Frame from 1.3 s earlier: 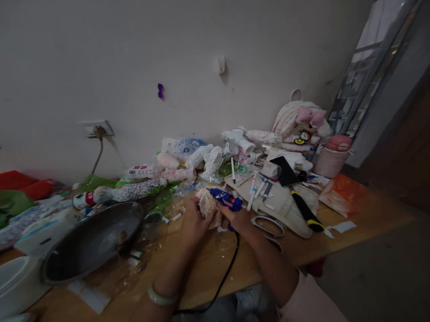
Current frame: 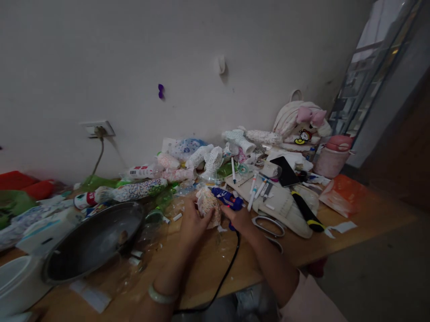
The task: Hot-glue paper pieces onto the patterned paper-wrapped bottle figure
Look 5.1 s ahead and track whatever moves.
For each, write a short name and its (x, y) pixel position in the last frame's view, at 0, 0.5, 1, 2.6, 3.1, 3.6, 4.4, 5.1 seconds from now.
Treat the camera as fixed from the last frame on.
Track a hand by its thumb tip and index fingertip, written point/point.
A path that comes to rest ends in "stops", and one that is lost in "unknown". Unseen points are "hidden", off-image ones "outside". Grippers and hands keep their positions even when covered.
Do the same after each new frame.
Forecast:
blue hot glue gun: (228, 199) (227, 200) (227, 199) (250, 190) (249, 189) (247, 188) (242, 189) (242, 189)
bottle figure wrapped in orange-yellow patterned paper: (208, 203) (207, 204) (207, 204) (205, 197) stops
left hand: (211, 208)/(201, 201) (211, 208)/(201, 201) (212, 208)/(201, 202) (213, 208)/(195, 194) (209, 209)/(189, 194) (200, 209)/(198, 199) (205, 210)/(202, 199) (207, 210)/(202, 199)
right hand: (222, 206)/(223, 206) (221, 206)/(222, 205) (221, 206)/(222, 205) (241, 190)/(241, 192) (237, 189)/(239, 190) (237, 187)/(238, 189) (229, 194)/(231, 192) (230, 193)/(232, 192)

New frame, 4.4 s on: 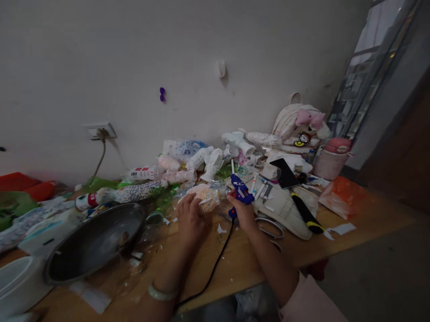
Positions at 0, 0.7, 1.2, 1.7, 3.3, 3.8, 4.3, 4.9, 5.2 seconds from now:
blue hot glue gun: (241, 191) (242, 191) (238, 191) (241, 191) (250, 190) (249, 190) (247, 190) stops
right hand: (228, 195)/(231, 194) (230, 195)/(232, 194) (228, 198)/(229, 197) (229, 195)/(231, 195) (237, 190)/(237, 190) (235, 190)/(236, 190) stops

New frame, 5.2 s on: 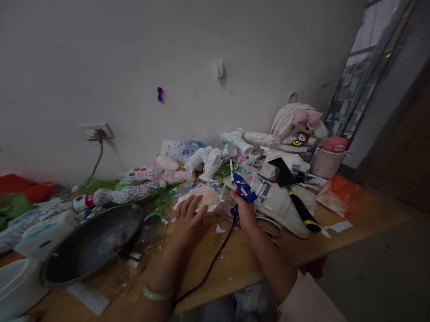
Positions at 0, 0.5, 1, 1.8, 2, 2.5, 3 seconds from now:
bottle figure wrapped in orange-yellow patterned paper: (203, 198) (204, 197) (197, 196) (204, 210) (206, 213) stops
left hand: (200, 215)/(208, 208) (203, 215)/(209, 207) (202, 208)/(183, 195) (195, 208)/(203, 204) (197, 208)/(205, 206) (195, 203)/(205, 205) (193, 205)/(203, 207)

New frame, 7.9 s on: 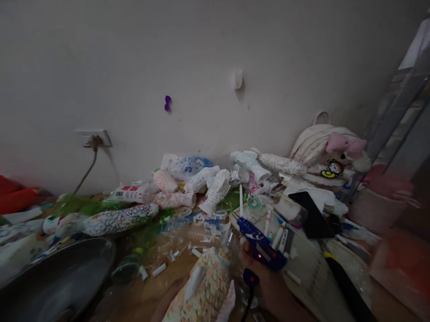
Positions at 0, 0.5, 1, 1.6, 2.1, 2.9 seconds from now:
blue hot glue gun: (261, 247) (263, 241) (260, 247) (259, 243) (262, 242) (265, 237)
bottle figure wrapped in orange-yellow patterned paper: (204, 286) (204, 285) (203, 286) (202, 286) (206, 282) (186, 270)
left hand: (188, 276)/(188, 270) (199, 289)/(196, 266) unknown
right hand: (236, 251)/(242, 252) (245, 245)/(249, 244) (240, 252)/(246, 252) (240, 248)/(242, 247) (242, 245)/(244, 244) (250, 238)/(244, 238)

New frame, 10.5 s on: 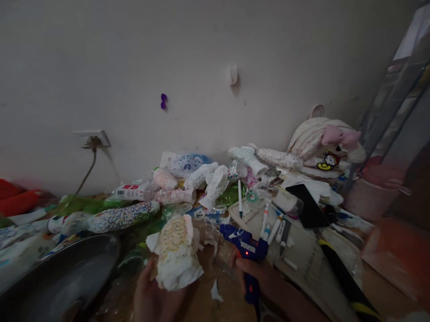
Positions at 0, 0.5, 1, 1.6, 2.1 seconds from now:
blue hot glue gun: (245, 244) (243, 246) (218, 280) (202, 285) (205, 297)
bottle figure wrapped in orange-yellow patterned paper: (177, 250) (179, 251) (153, 245) (146, 244) (153, 247)
left hand: (155, 261)/(165, 244) (163, 270)/(170, 244) (135, 267)/(144, 236) (133, 272)/(147, 233) (139, 273)/(146, 244)
right hand: (233, 259)/(229, 267) (227, 260)/(225, 262) (213, 308)/(213, 297) (194, 312)/(207, 279) (289, 250)/(293, 259)

